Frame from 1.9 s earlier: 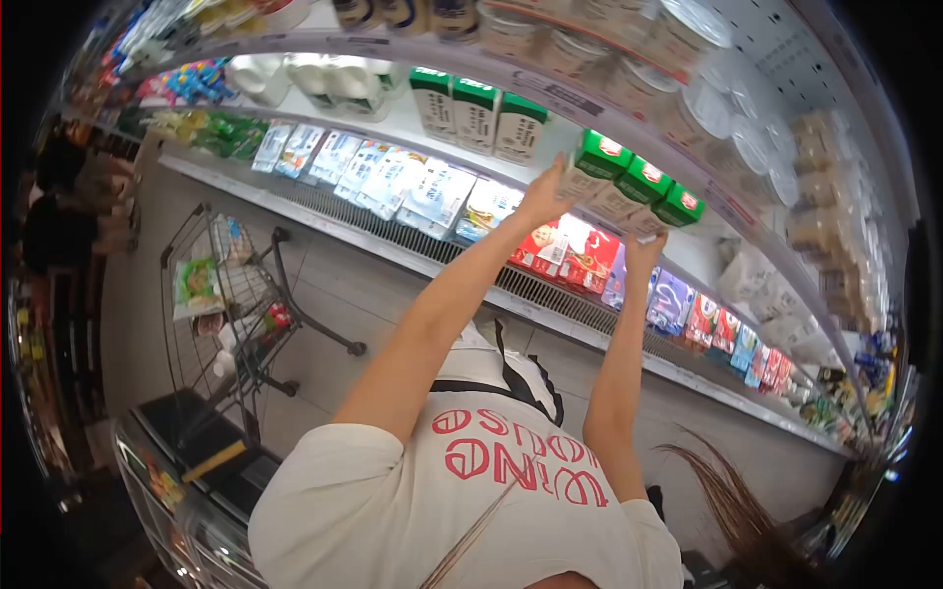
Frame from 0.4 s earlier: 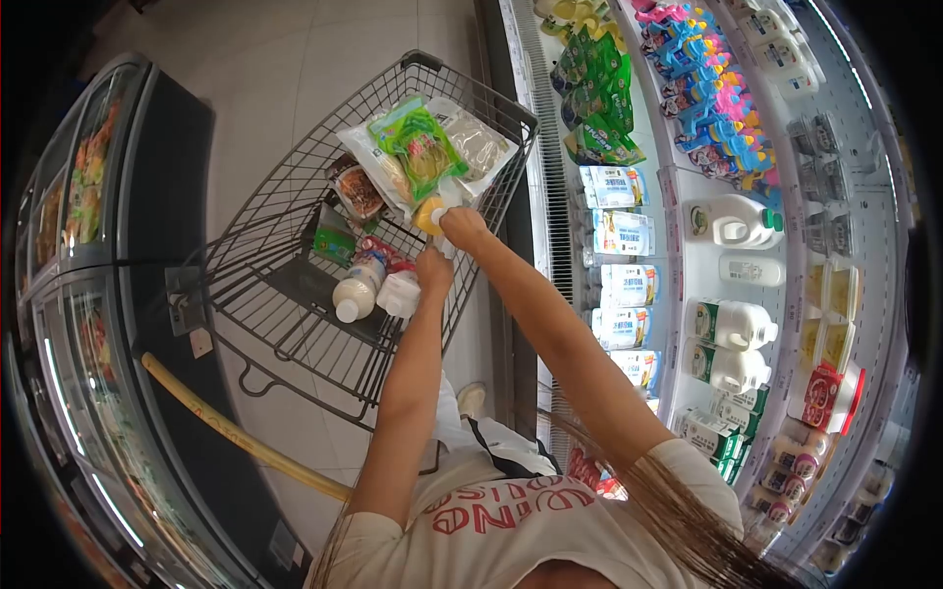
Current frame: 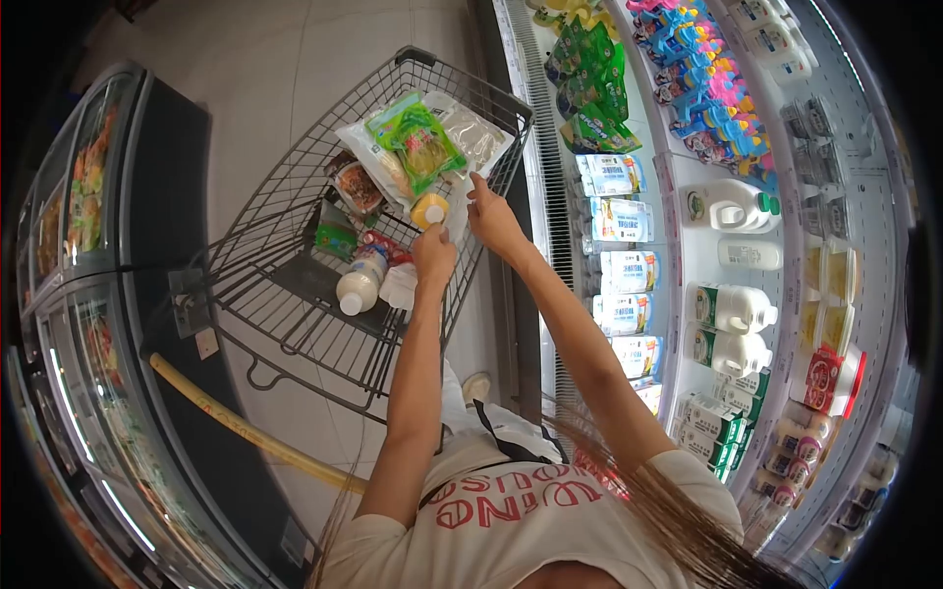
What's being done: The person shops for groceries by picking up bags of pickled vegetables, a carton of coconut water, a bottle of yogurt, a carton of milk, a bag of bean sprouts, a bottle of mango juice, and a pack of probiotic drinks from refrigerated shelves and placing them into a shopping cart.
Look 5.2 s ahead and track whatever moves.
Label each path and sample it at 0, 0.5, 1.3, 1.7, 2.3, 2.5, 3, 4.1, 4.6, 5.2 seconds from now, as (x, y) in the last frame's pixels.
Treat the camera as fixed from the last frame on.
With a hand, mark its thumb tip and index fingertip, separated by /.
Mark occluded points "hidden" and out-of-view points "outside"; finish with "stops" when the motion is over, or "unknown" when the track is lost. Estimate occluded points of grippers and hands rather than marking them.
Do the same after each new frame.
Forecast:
white soy milk bag: (458, 209) (492, 186) (701, 437) (654, 564) outside outside (650, 569) (653, 560) (652, 567) hidden
left hand: (445, 233)/(444, 235) (525, 239)/(512, 246) (617, 423)/(621, 388) (601, 546)/(614, 520) outside/(554, 587) (570, 588)/(582, 579) (637, 551)/(647, 544) (644, 544)/(657, 533) (553, 569)/(556, 560) (494, 523)/(492, 513)
right hand: (471, 209)/(470, 180) (469, 272)/(497, 232) (714, 455)/(702, 432) (656, 570)/(655, 554) outside outside (649, 576)/(645, 568) (653, 564)/(649, 561) (578, 550)/(577, 546) (514, 473)/(515, 466)

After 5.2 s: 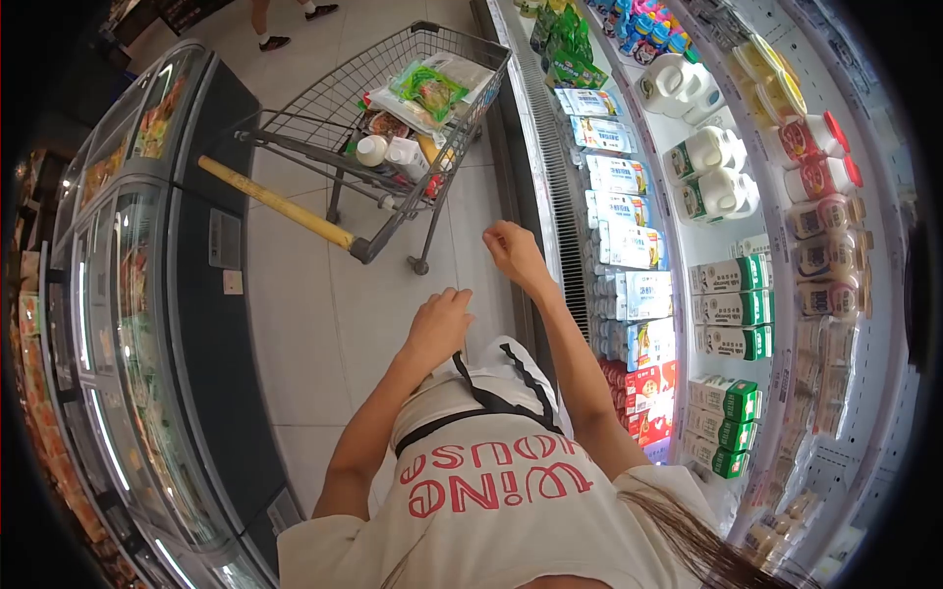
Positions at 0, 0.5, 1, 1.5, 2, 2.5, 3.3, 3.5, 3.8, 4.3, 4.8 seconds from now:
yellow mango juice bottle: (427, 149) (435, 159) (435, 163) (437, 170) (437, 171) (435, 168) (434, 167) (431, 161) (425, 151) (423, 123) (468, 82)
left hand: (470, 319)/(467, 299) (436, 147)/(433, 138) (421, 132)/(417, 140) (433, 150)/(435, 155) (432, 149)/(437, 151) (424, 140)/(426, 142) (418, 149)/(424, 153) (410, 139)/(411, 144) (399, 128)/(406, 131) (388, 115)/(395, 122) (411, 74)/(439, 80)
right hand: (488, 237)/(490, 236) (425, 135)/(430, 136) (423, 155)/(452, 147) (427, 154)/(449, 138) (437, 139)/(445, 157) (446, 145)/(452, 163) (421, 144)/(435, 157) (410, 141)/(425, 153) (405, 129)/(432, 125) (415, 65)/(426, 67) outside

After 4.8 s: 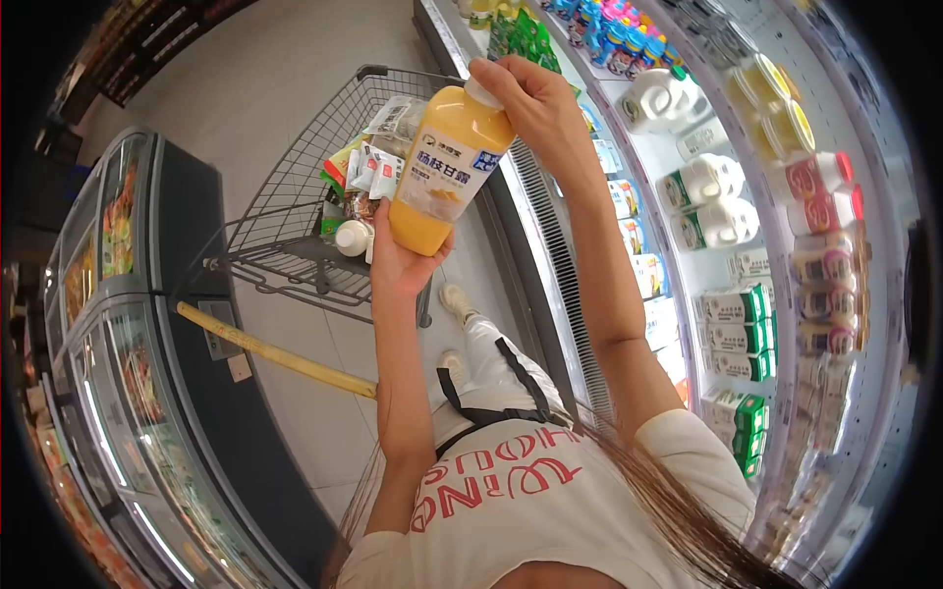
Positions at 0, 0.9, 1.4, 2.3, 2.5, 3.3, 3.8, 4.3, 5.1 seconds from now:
yellow mango juice bottle: (446, 169) (659, 518) outside outside outside outside outside stops
left hand: (385, 201)/(418, 195) (586, 473)/(594, 461) (629, 574)/(645, 550) outside outside outside outside outside outside
right hand: (479, 71)/(483, 88) (675, 513)/(696, 471) (668, 586)/(681, 573) outside outside outside outside outside outside

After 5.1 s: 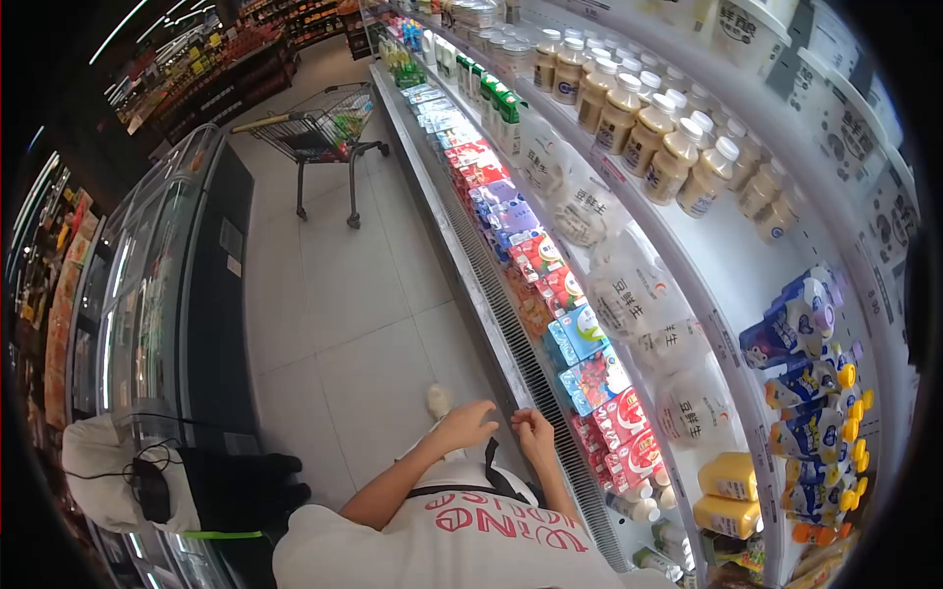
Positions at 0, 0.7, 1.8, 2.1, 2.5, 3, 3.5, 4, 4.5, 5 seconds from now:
wire shopping cart with yellow handle: (321, 130) (321, 130) (310, 125) (312, 117) (320, 106) (319, 97) (315, 83) (312, 91) stops
red Yakult multipack: hidden hidden hidden (358, 205) (358, 205) (358, 205) (358, 205) (324, 113) stops
white yogurt bottle with blue label: hidden hidden (332, 204) (332, 204) (332, 204) (332, 204) (332, 204) (314, 101) (313, 102) (303, 102)
left hand: (496, 427)/(493, 410) (328, 233)/(327, 231) (272, 112)/(261, 117) (275, 106)/(263, 110) (288, 96)/(276, 99) (288, 86)/(278, 88) (288, 81)/(278, 81) (312, 85)/(305, 85) (310, 86)/(306, 87) (302, 86)/(298, 86)
right hand: (526, 424)/(518, 415) (348, 236)/(345, 237) (325, 108)/(331, 108) (325, 103)/(330, 104) (331, 98)/(342, 96) (328, 88)/(337, 90) (323, 83)/(327, 84) (325, 112)/(326, 114) stops

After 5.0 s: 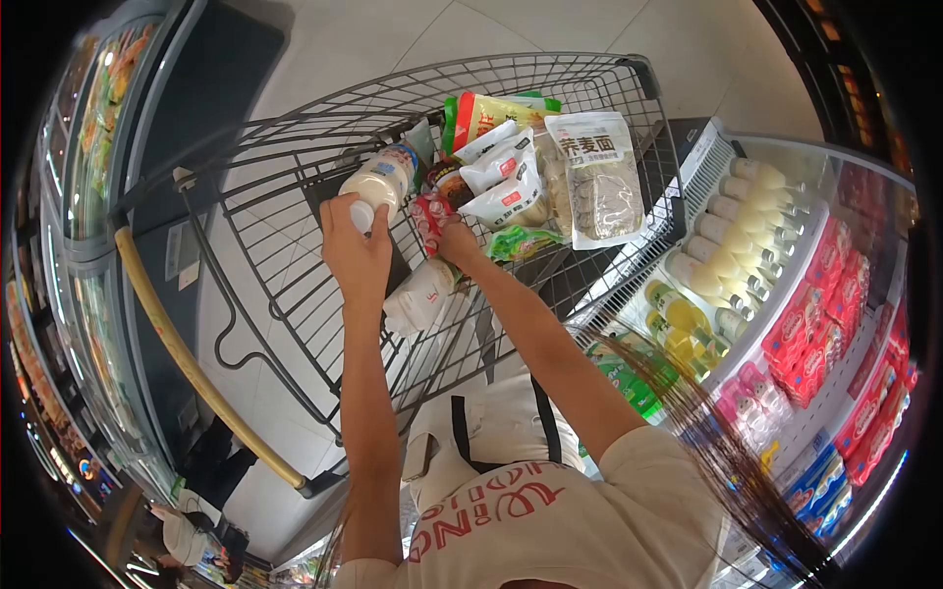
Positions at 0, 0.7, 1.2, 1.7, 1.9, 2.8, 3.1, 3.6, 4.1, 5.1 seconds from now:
red Yakult multipack: (432, 221) (498, 306) (639, 434) (767, 448) (781, 441) (817, 388) (830, 375) (823, 362) (826, 356) (854, 298)
white yogurt bottle with blue label: (380, 183) (399, 157) (410, 174) stops
left hand: (383, 207)/(358, 196) (379, 188)/(359, 172) (629, 375)/(627, 293) (796, 425)/(802, 388) (808, 410)/(811, 373) (828, 369)/(817, 373) (820, 378)/(824, 332) (815, 357)/(827, 332) (813, 365)/(822, 335) (517, 240)/(508, 227)
right hand: (431, 243)/(458, 217) (503, 299)/(498, 277) (676, 450)/(656, 376) (749, 480)/(756, 450) (762, 478)/(768, 456) (803, 429)/(805, 427) (801, 388)/(805, 394) (808, 380)/(810, 389) (806, 376)/(813, 383) (619, 331)/(619, 327)

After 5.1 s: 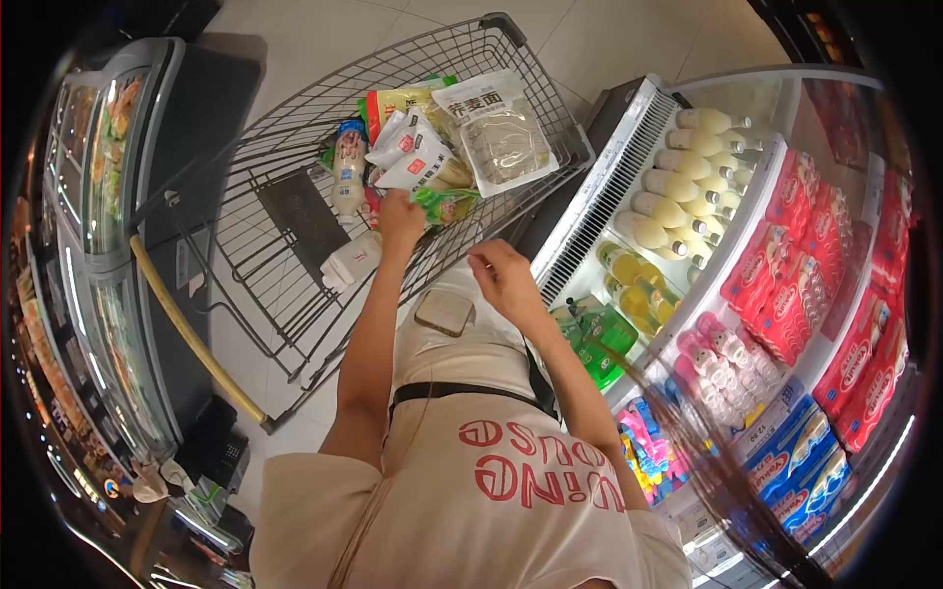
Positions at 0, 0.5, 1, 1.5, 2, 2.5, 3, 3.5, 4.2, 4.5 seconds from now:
red Yakult multipack: (373, 206) (373, 206) (376, 225) (368, 232) (299, 272) (322, 227) (601, 356) (689, 419) (794, 246) (820, 215)
white drink carton: (352, 262) (340, 261) (370, 220) (368, 213) (360, 246) (375, 289) (416, 390) hidden hidden hidden
left hand: (412, 205)/(406, 196) (349, 205)/(341, 204) (390, 227)/(384, 234) (380, 230)/(372, 233) (312, 279)/(306, 287) (322, 253)/(322, 228) (586, 329)/(578, 273) (709, 379)/(719, 342) (805, 198)/(811, 183) (819, 177)/(828, 160)
right hand: (475, 262)/(475, 259) (358, 276)/(337, 241) (384, 249)/(382, 200) (385, 236)/(379, 192) (379, 257)/(364, 222) (391, 275)/(392, 216) (575, 382)/(617, 368) (681, 470)/(685, 421) (779, 282)/(790, 290) (814, 242)/(825, 254)

